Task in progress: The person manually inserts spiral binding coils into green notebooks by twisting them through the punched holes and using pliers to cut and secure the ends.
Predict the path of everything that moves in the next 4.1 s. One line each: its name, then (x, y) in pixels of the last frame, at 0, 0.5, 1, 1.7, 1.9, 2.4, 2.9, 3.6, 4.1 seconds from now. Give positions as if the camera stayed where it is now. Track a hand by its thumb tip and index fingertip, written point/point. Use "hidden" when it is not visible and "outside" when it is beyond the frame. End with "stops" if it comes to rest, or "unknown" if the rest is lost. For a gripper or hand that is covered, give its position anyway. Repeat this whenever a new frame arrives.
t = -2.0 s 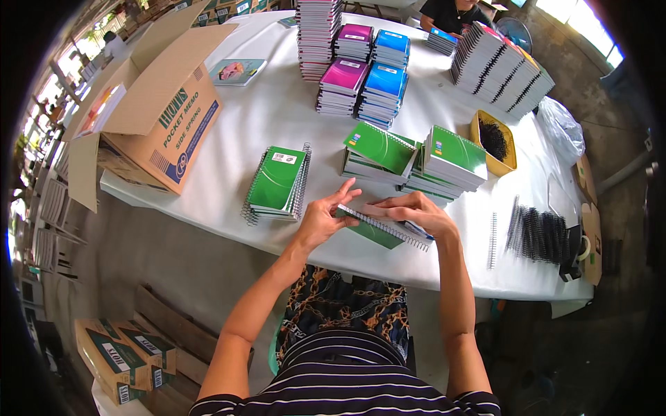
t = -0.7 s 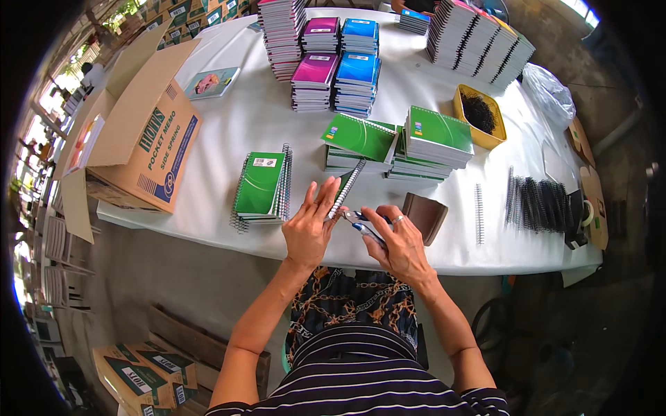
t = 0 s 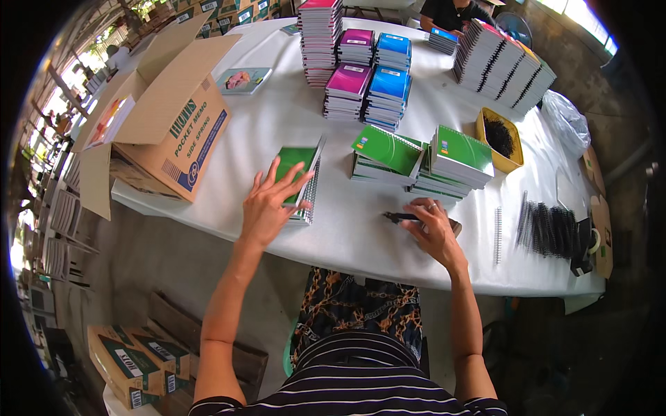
brown rubber pad: (450, 226) (450, 226) (450, 226) (450, 226) (450, 226) (450, 226) (450, 226) (450, 226) (463, 231)
green pocket notebook: (387, 150) (383, 167) (380, 250) (374, 246) (369, 246) (371, 246) (371, 247) (368, 250) (366, 253)
black spiral coil: (312, 170) (268, 177) stops
black spiral coil: (497, 236) (497, 236) (497, 236) (493, 224) (476, 243) (463, 244) (458, 244) (444, 257) (443, 258)
left hand: (309, 208)/(311, 171) (325, 190)/(358, 198) (370, 258)/(379, 219) (400, 259)/(413, 227) (395, 260)/(407, 227) (397, 259)/(410, 226) (397, 260)/(410, 227) (395, 264)/(409, 239) (380, 264)/(392, 237)
right hand: (405, 225)/(407, 210) (406, 197)/(399, 176) (386, 259)/(395, 244) (489, 216)/(495, 215) (439, 242)/(437, 230) (420, 253)/(421, 245) (418, 250)/(418, 243) (421, 256)/(420, 248) (470, 250)/(458, 234)

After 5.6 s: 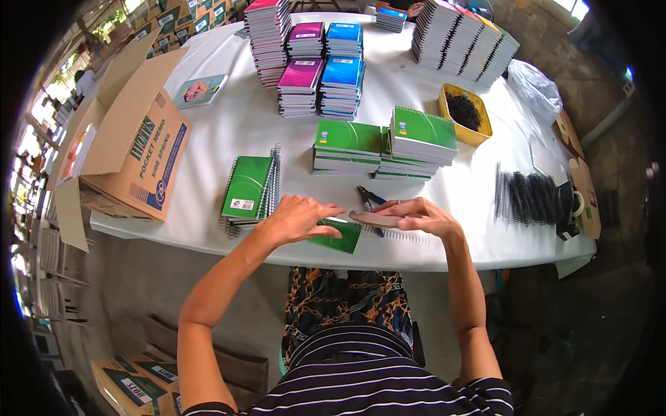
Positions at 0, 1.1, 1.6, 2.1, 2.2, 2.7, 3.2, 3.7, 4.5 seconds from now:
blue-handled cutting pliers: (370, 201) (370, 201) (370, 201) (370, 201) (370, 201) (370, 201) (370, 201) (354, 238) (372, 212)
brown rubber pad: (376, 218) (360, 213) (352, 199) (364, 194) (349, 204) (341, 198) (398, 208) (444, 217) (444, 217)
green pocket notebook: (329, 233) (324, 217) (327, 213) (344, 217) (342, 219) (345, 219) (315, 202) (327, 203) (260, 158)
black spiral coil: (389, 232) (368, 223) (360, 216) (369, 216) (361, 221) (348, 212) (319, 196) (336, 204) (274, 160)
left hand: (338, 235)/(343, 211) (328, 229)/(329, 204) (326, 214)/(325, 161) (335, 218)/(312, 168) (332, 218)/(310, 169) (331, 217)/(308, 170) (311, 215)/(306, 184) (333, 230)/(325, 198) (267, 187)/(267, 153)
right hand: (400, 226)/(379, 216) (378, 222)/(366, 214) (370, 200)/(360, 195) (380, 202)/(365, 198) (363, 213)/(361, 205) (355, 206)/(349, 201) (413, 219)/(421, 193) (359, 253)/(362, 229) (377, 214)/(376, 201)

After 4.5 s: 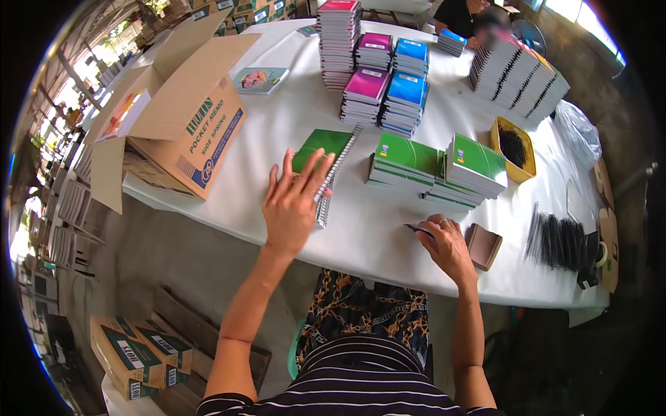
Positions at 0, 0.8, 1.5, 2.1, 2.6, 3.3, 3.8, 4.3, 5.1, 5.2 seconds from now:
blue-handled cutting pliers: (420, 231) (434, 239) stops
green pocket notebook: (324, 158) (302, 180) (303, 186) stops
green pocket notebook: (407, 155) (407, 155) (406, 161) (396, 243) stops
black spiral coil: (338, 163) (278, 180) (282, 185) stops
black spiral coil: hidden hidden hidden hidden hidden (523, 213) (507, 214) (488, 228) (432, 245) (432, 245)
left hand: (325, 188)/(332, 156) (291, 178)/(280, 155) (332, 187)/(320, 153) (379, 254)/(393, 227) (407, 253)/(422, 220) (410, 251)/(420, 227) (410, 248)/(420, 222) (412, 249)/(418, 221) (412, 248)/(430, 223) (413, 249)/(432, 224)
right hand: (422, 233)/(423, 221) (347, 177)/(351, 174) (407, 188)/(403, 167) (396, 253)/(402, 241) (507, 218)/(506, 208) (527, 214)/(528, 205) (509, 209)/(509, 199) (525, 214)/(521, 201) (431, 249)/(435, 238) (430, 250)/(435, 239)

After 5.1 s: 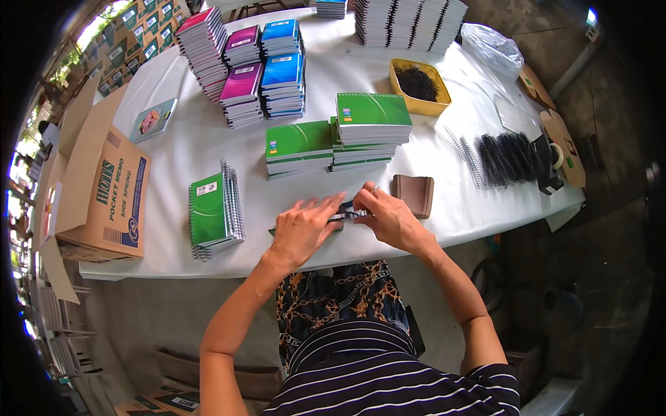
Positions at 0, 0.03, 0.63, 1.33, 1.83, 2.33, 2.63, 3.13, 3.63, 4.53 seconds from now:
brown rubber pad: (413, 196) (413, 196) (413, 196) (351, 215) (336, 196) (320, 195) (313, 198) (298, 205) (297, 204) (413, 188)
green pocket notebook: (307, 227) (307, 227) (308, 229) (303, 233) (304, 222) (305, 217) (308, 220) (309, 220) (312, 218) (293, 203)
black spiral coil: (362, 213) (362, 213) (371, 238) (353, 226) (346, 217) (330, 207) (322, 215) (313, 214) (313, 212) (295, 198)
left hand: (338, 226)/(345, 194) (339, 226)/(347, 194) (342, 237)/(345, 217) (320, 241)/(316, 206) (312, 228)/(302, 196) (303, 223)/(277, 169) (304, 226)/(261, 175) (303, 225)/(249, 178) (301, 223)/(249, 180) (293, 218)/(282, 190)
right hand: (356, 219)/(357, 207) (356, 220)/(357, 207) (372, 227)/(364, 210) (374, 217)/(361, 211) (366, 191)/(348, 193) (341, 194)/(330, 194) (332, 198)/(324, 198) (312, 205)/(308, 202) (308, 209)/(316, 210) (355, 217)/(346, 195)

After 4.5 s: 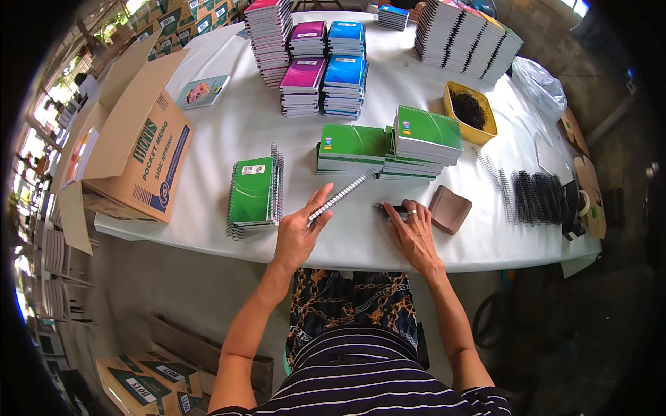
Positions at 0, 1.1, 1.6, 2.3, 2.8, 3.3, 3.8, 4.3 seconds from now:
blue-handled cutting pliers: (393, 211) (367, 220) (397, 211) stops
green pocket notebook: (335, 203) (325, 194) (256, 170) (243, 192) stops
green pocket notebook: (353, 141) (353, 141) (353, 141) (337, 200) (352, 235) (342, 230) stops
black spiral coil: (337, 198) (337, 192) (260, 171) (263, 187) stops
black spiral coil: (488, 166) (488, 166) (488, 166) (488, 166) (488, 166) (486, 166) (427, 211) (408, 228)
left hand: (334, 217)/(327, 188) (327, 212)/(331, 179) (257, 198)/(250, 164) (305, 193)/(317, 184) (357, 246)/(345, 188) (378, 235)/(384, 201) stops
right hand: (389, 227)/(385, 204) (372, 226)/(364, 219) (326, 167)/(325, 137) (345, 219)/(333, 199) (358, 245)/(362, 233) (481, 160)/(486, 158) (424, 215)/(420, 201) (398, 234)/(392, 222)

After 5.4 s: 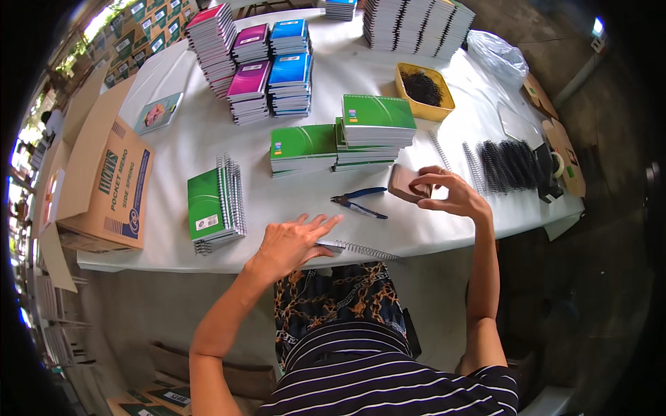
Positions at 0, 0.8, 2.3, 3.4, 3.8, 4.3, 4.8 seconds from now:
blue-handled cutting pliers: (356, 201) (356, 201) (356, 201) (356, 201) (360, 198) (318, 235) (313, 238)
brown rubber pad: (409, 184) (344, 212) (320, 196) (408, 187) (413, 190) stops
green pocket notebook: (309, 246) (310, 231) (316, 214) (313, 212) (311, 204) (299, 202) (285, 197)
black spiral coil: (366, 251) (356, 226) (316, 210) (294, 209) (299, 203) (282, 204) (269, 202)
left hand: (330, 255)/(339, 217) (318, 235)/(315, 205) (304, 214)/(284, 170) (300, 221)/(308, 195) (297, 219)/(293, 193) (303, 216)/(287, 181) (284, 221)/(282, 183)
right hand: (421, 215)/(411, 192) (365, 206)/(365, 214) (342, 195)/(339, 196) (397, 208)/(400, 179) (357, 209)/(357, 185) (325, 245)/(316, 214) (317, 246)/(311, 223)

